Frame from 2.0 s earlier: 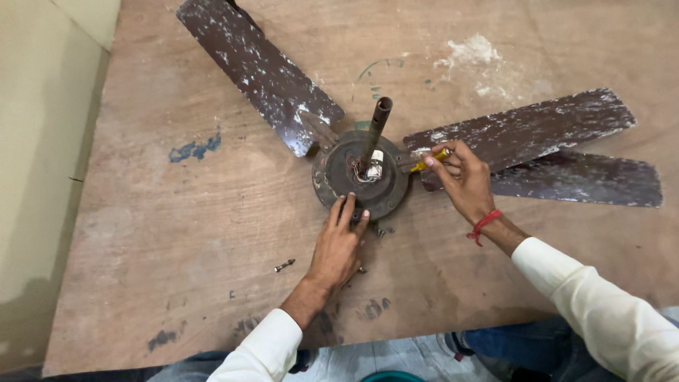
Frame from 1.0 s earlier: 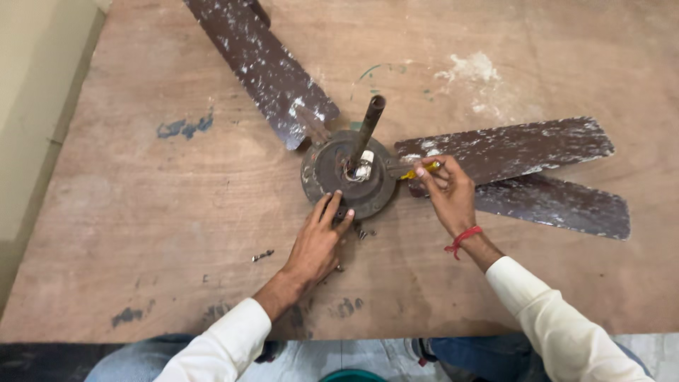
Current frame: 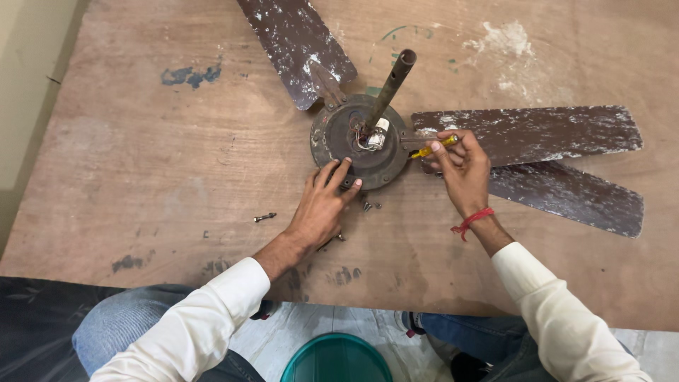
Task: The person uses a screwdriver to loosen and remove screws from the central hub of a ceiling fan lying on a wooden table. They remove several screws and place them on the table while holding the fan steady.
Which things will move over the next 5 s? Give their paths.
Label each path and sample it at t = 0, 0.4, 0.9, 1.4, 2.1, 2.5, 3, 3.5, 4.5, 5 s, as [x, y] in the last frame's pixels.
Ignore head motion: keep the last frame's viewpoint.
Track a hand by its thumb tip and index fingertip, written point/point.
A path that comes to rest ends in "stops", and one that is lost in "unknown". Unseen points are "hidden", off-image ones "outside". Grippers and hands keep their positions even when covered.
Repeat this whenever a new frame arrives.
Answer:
right hand: [435, 144]/[439, 136] [436, 141]/[441, 134] [433, 142]/[438, 135] [431, 140]/[435, 130] [436, 138]/[437, 118] [435, 139]/[442, 116] [433, 140]/[436, 115] [433, 145]/[437, 118] stops

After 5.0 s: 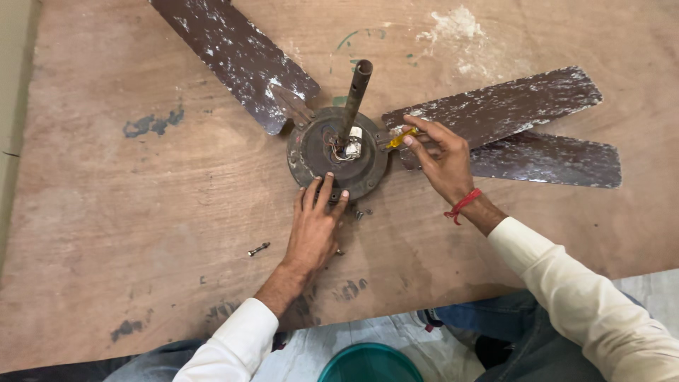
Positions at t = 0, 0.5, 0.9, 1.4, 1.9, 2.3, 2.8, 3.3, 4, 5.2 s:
brown paint-speckled fan blade: [492, 110] [492, 110] [492, 110] [492, 110] [492, 110] [492, 110] [492, 110] [492, 110] [473, 103] [479, 93]
right hand: [407, 142]/[405, 117] [407, 140]/[404, 113] [408, 140]/[404, 118] [412, 137]/[409, 124] [405, 140]/[403, 120] [406, 139]/[406, 125] [404, 140]/[400, 128] [409, 138]/[406, 130] [407, 142]/[402, 135] [410, 134]/[402, 117]

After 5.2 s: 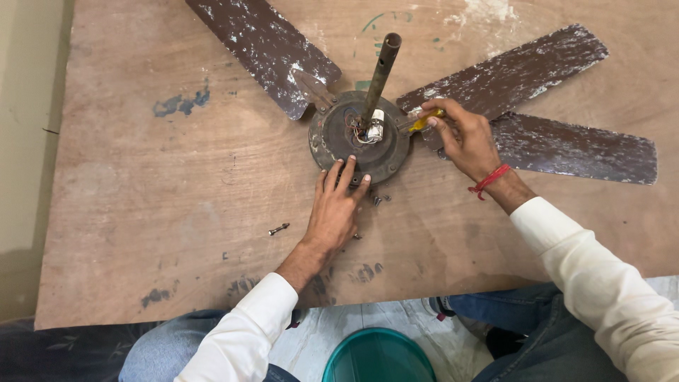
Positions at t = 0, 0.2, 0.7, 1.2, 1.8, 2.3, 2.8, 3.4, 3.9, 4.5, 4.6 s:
right hand: [431, 120]/[424, 103] [423, 125]/[420, 98] [426, 117]/[425, 107] [426, 114]/[416, 99] [420, 121]/[419, 100] [424, 117]/[422, 103] [423, 111]/[415, 95] [423, 109]/[425, 81] [423, 107]/[423, 86] [419, 110]/[419, 90] [419, 110]/[418, 89]

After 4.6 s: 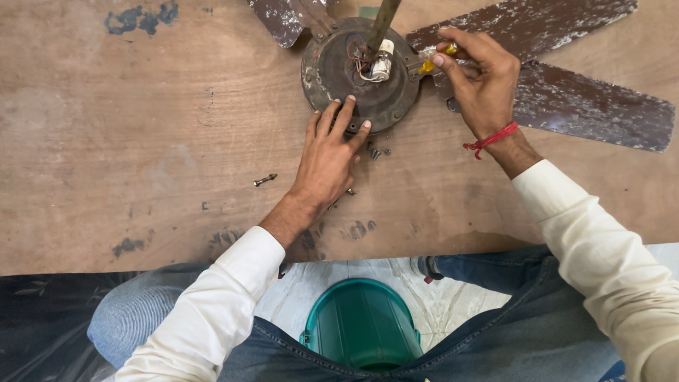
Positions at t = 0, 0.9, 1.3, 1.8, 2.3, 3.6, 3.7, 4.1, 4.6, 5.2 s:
right hand: [436, 56]/[438, 29] [443, 54]/[436, 29] [428, 56]/[430, 21] [438, 49]/[436, 29] [433, 55]/[431, 25] [435, 56]/[437, 29] [438, 50]/[437, 26] [438, 53]/[439, 32] [442, 48]/[441, 26] [448, 43]/[446, 24]

